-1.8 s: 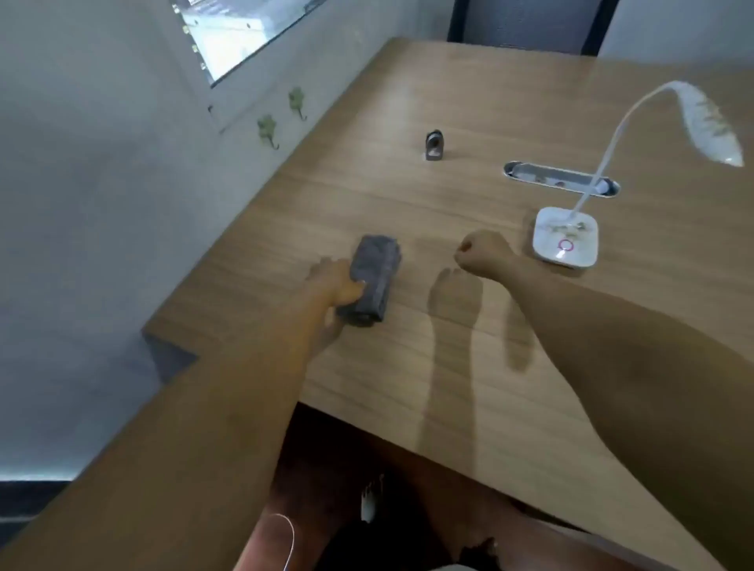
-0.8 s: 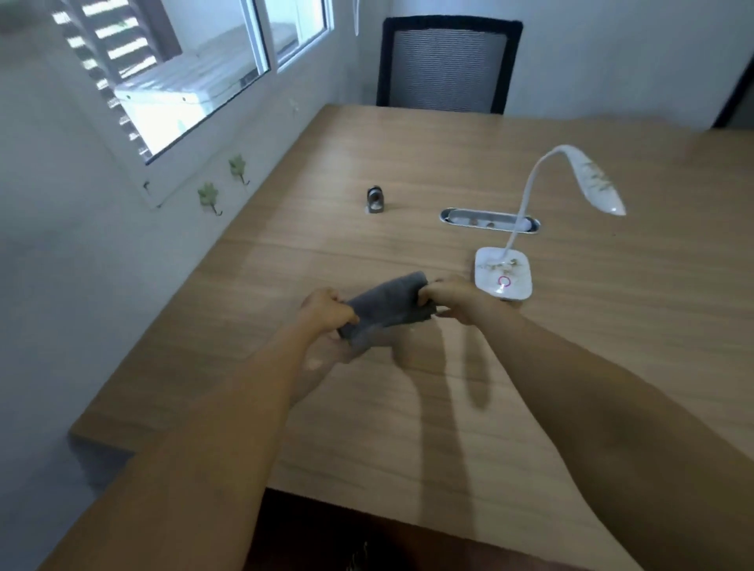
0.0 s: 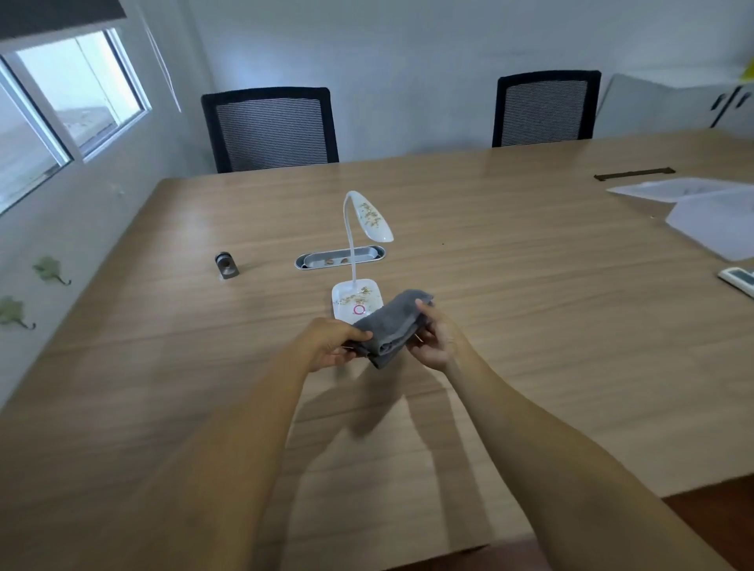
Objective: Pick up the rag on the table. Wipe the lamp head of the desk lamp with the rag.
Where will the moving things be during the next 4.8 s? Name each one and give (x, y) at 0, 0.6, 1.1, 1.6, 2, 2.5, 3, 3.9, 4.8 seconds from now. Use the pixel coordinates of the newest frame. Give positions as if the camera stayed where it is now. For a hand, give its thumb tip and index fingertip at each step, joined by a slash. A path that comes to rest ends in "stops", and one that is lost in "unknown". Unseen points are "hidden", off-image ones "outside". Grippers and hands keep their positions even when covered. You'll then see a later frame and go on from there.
dark gray folded rag: (392, 326) (429, 276) (393, 190) (427, 230) (367, 196) (410, 201) (403, 236) (422, 205) (404, 263)
left hand: (374, 338)/(365, 333) (325, 276)/(310, 247) (325, 211)/(352, 184) (322, 211)/(354, 186) (322, 212)/(344, 204) (343, 207)/(355, 188) (359, 203)/(360, 193) stops
right hand: (412, 301)/(406, 307) (428, 265)/(432, 243) (408, 201)/(389, 175) (452, 224)/(422, 214) (401, 189)/(364, 183) (441, 196)/(403, 183) (436, 225)/(405, 217) (442, 212)/(423, 192) (412, 270)/(388, 271)

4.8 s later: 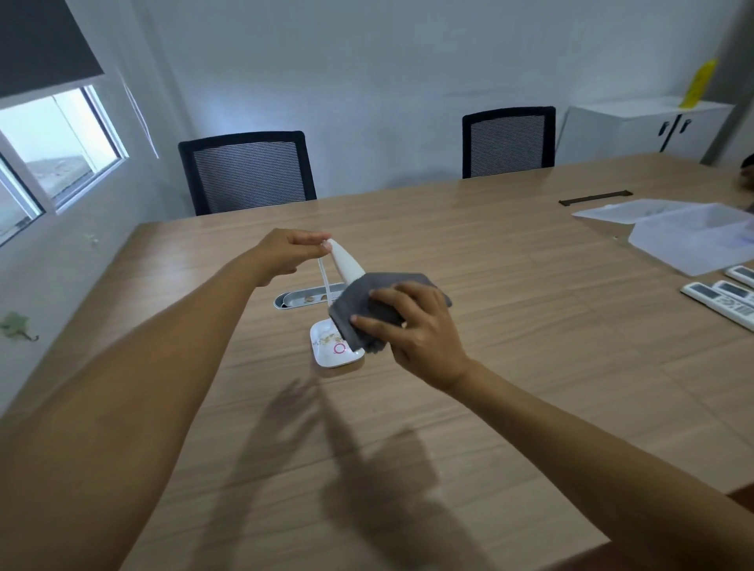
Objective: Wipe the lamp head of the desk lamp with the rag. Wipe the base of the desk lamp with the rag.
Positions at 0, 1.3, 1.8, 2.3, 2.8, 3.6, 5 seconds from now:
dark gray folded rag: (375, 305) (377, 325) (346, 321) (337, 337) (338, 347) (349, 350) (287, 352)
left hand: (333, 247)/(335, 236) (304, 307)/(309, 299) (303, 333)/(314, 336) (307, 337)/(317, 332) (311, 342)/(318, 332) (314, 339)/(317, 330) (285, 342)/(282, 341)
right hand: (383, 312)/(360, 314) (397, 336)/(376, 323) (361, 322)/(348, 309) (357, 357)/(342, 338) (360, 367)/(344, 352) (362, 352)/(344, 350) (350, 347)/(347, 337)

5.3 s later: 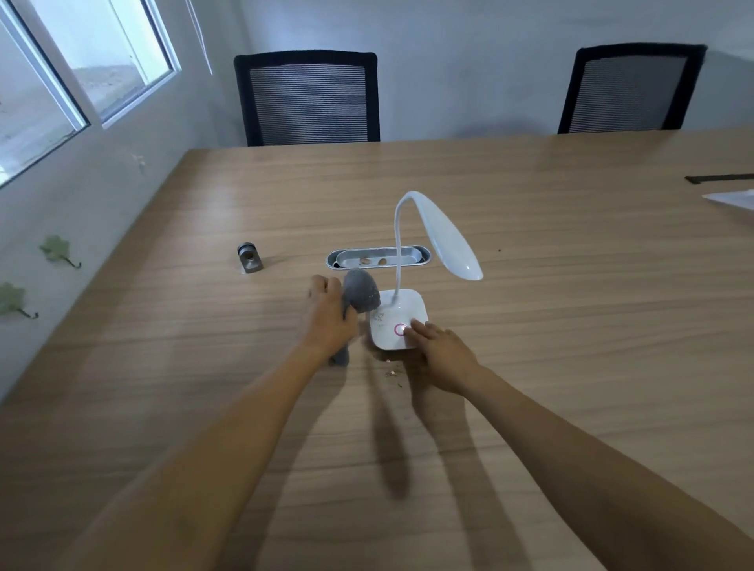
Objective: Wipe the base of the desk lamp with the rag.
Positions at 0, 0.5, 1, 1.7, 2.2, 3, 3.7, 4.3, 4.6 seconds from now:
dark gray folded rag: (355, 301) (372, 311) (373, 296) (376, 309) (355, 299) (338, 345) (445, 352) (459, 337) (443, 315)
left hand: (347, 307)/(337, 300) (370, 338)/(378, 315) (359, 316)/(362, 300) (354, 328)/(363, 318) (334, 316)/(342, 304) (341, 333)/(345, 323) (403, 375)/(401, 373) (384, 343)/(377, 332) (389, 340)/(373, 311)
right hand: (419, 357)/(404, 323) (416, 351)/(402, 326) (417, 355)/(401, 328) (418, 350)/(401, 327) (419, 355)/(400, 328) (381, 344)/(393, 296) (472, 312)/(473, 316) (460, 320)/(459, 319) (442, 301)/(438, 299)

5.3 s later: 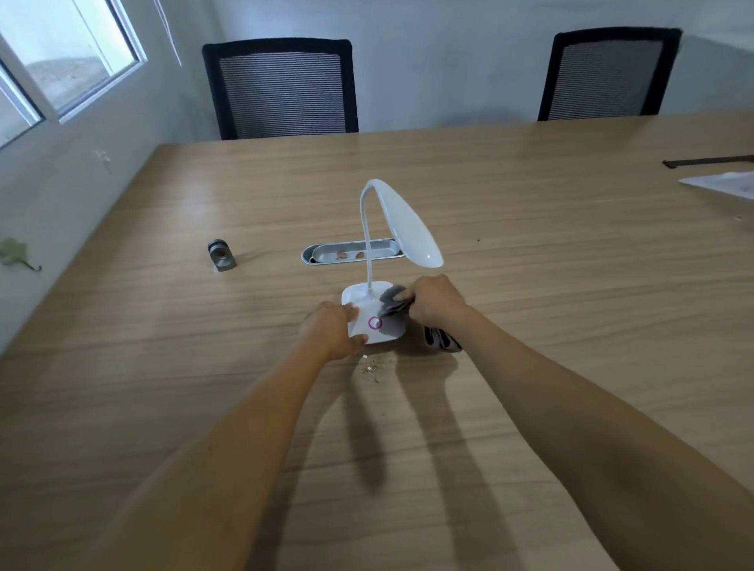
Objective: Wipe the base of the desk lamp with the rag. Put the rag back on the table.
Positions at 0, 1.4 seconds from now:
dark gray folded rag: (406, 311) (191, 435)
left hand: (366, 333)/(351, 304) (182, 481)/(160, 490)
right hand: (418, 304)/(394, 300) (216, 412)/(207, 408)

